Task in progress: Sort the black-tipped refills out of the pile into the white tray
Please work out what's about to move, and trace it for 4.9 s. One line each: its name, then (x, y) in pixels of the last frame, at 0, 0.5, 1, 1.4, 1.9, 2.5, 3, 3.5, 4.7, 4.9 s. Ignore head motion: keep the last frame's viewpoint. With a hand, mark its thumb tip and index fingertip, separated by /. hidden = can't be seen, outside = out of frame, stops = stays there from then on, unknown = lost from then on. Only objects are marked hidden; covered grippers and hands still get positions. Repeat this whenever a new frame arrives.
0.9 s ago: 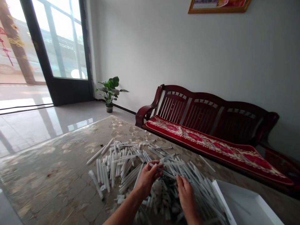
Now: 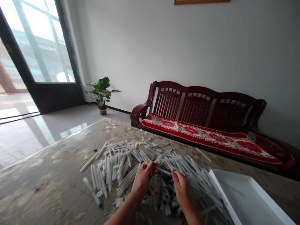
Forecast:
white plastic pen: (160, 170) (160, 170) (160, 169) (159, 169) (142, 161) (155, 164) (149, 160) hidden hidden hidden
white plastic pen: hidden hidden hidden hidden hidden hidden hidden (125, 150) (160, 169) (162, 173)
left hand: (154, 161)/(152, 164) (153, 161)/(152, 164) (151, 160)/(149, 164) (152, 161)/(151, 165) (139, 155)/(140, 159) (155, 162)/(156, 163) (156, 161)/(157, 160) (129, 155)/(130, 155) (157, 162)/(156, 165) (158, 165)/(157, 169)
right hand: (173, 172)/(170, 176) (171, 172)/(168, 175) (171, 172)/(168, 174) (169, 172)/(169, 175) (187, 172)/(185, 174) (170, 170)/(168, 165) (158, 163)/(154, 156) (147, 159)/(145, 157) (170, 170)/(169, 180) (170, 176)/(169, 179)

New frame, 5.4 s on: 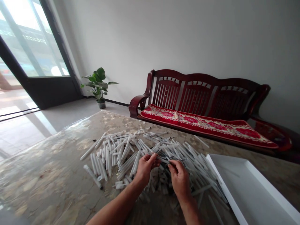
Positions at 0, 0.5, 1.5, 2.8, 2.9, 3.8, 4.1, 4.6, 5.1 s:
white plastic pen: (162, 159) (161, 158) (161, 158) (143, 150) (145, 150) (146, 151) (154, 152) (123, 143) hidden
left hand: (158, 153)/(157, 156) (157, 152)/(156, 155) (157, 153)/(155, 156) (146, 144)/(145, 147) (150, 146)/(148, 149) (146, 145)/(149, 149) (160, 154)/(158, 149) (127, 140)/(126, 137) (138, 150)/(142, 148)
right hand: (171, 164)/(168, 163) (171, 162)/(168, 160) (170, 161)/(168, 158) (187, 157)/(185, 157) (184, 158)/(183, 157) (173, 160)/(171, 158) (170, 161)/(169, 157) (168, 163)/(165, 158) (169, 163)/(165, 157)

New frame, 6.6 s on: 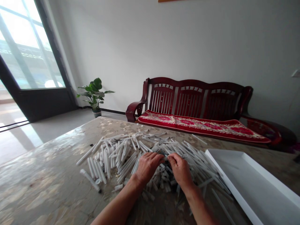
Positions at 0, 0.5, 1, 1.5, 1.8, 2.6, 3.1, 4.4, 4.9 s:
white plastic pen: (165, 159) (164, 158) (164, 157) (165, 158) (163, 156) (156, 153) (158, 153) (139, 143) hidden
left hand: (165, 161)/(163, 159) (164, 160)/(163, 158) (164, 159)/(162, 158) (164, 159)/(163, 158) (162, 157)/(162, 157) (159, 155)/(160, 153) (161, 155)/(160, 152) (144, 143)/(147, 144) (131, 147)/(133, 140)
right hand: (169, 156)/(167, 160) (169, 156)/(167, 157) (169, 155)/(167, 153) (169, 154)/(167, 158) (172, 154)/(171, 153) (185, 151)/(184, 152) (178, 151)/(175, 154) (172, 154)/(169, 151) (174, 154)/(170, 152)

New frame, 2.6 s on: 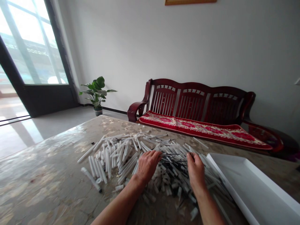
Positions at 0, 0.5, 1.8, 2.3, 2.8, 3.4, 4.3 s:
white plastic pen: (157, 154) (159, 155) (141, 143) hidden hidden hidden hidden
white plastic pen: hidden hidden hidden hidden hidden (135, 145) (164, 158)
left hand: (161, 157)/(161, 155) (162, 157)/(162, 153) (146, 144)/(149, 145) (132, 147)/(135, 140) (142, 151)/(143, 151) (136, 144)/(137, 144) (164, 154)/(165, 155)
right hand: (187, 154)/(186, 155) (180, 154)/(177, 156) (174, 156)/(171, 153) (176, 157)/(172, 154) (175, 158)/(171, 156) (175, 160)/(171, 158) (167, 160)/(166, 166)

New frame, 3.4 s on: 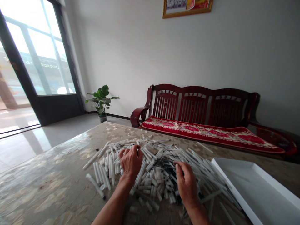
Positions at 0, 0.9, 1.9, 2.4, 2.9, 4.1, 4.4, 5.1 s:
white plastic pen: (138, 151) (167, 163) (169, 164) (170, 164) (169, 163) (151, 157) (159, 153) (172, 169)
left hand: (138, 149)/(139, 149) (166, 159)/(167, 160) (167, 161)/(165, 161) (166, 160)/(165, 161) (166, 160)/(165, 161) (152, 151)/(153, 157) (160, 158)/(162, 165) (174, 168)/(173, 180)
right hand: (178, 165)/(174, 164) (170, 166)/(168, 172) (173, 165)/(172, 165) (175, 165)/(173, 164) (175, 164)/(173, 163) (191, 163)/(189, 162) (183, 163)/(181, 163) (183, 161)/(180, 165)

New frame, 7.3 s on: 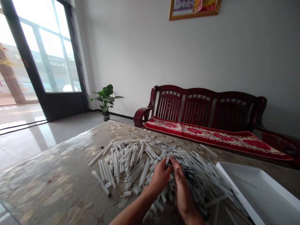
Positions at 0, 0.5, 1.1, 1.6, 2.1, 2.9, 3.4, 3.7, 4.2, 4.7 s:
white plastic pen: hidden hidden hidden (174, 166) (175, 165) (176, 166) (177, 167) (176, 168) (174, 165) (160, 157)
left hand: (169, 167)/(173, 165) (144, 154)/(144, 148) (151, 161)/(155, 159) (168, 168)/(172, 166) (170, 169)/(173, 166) (170, 169)/(173, 166) (171, 170)/(173, 168) (169, 170)/(173, 169) (168, 168)/(171, 168) (162, 163)/(164, 161)
right hand: (177, 168)/(172, 159) (180, 169)/(178, 162) (181, 171)/(177, 166) (182, 167)/(179, 173) (183, 168)/(180, 166) (184, 167)/(182, 165) (184, 166)/(181, 171) (185, 167)/(182, 166) (185, 167)/(182, 164) (200, 166)/(197, 165)

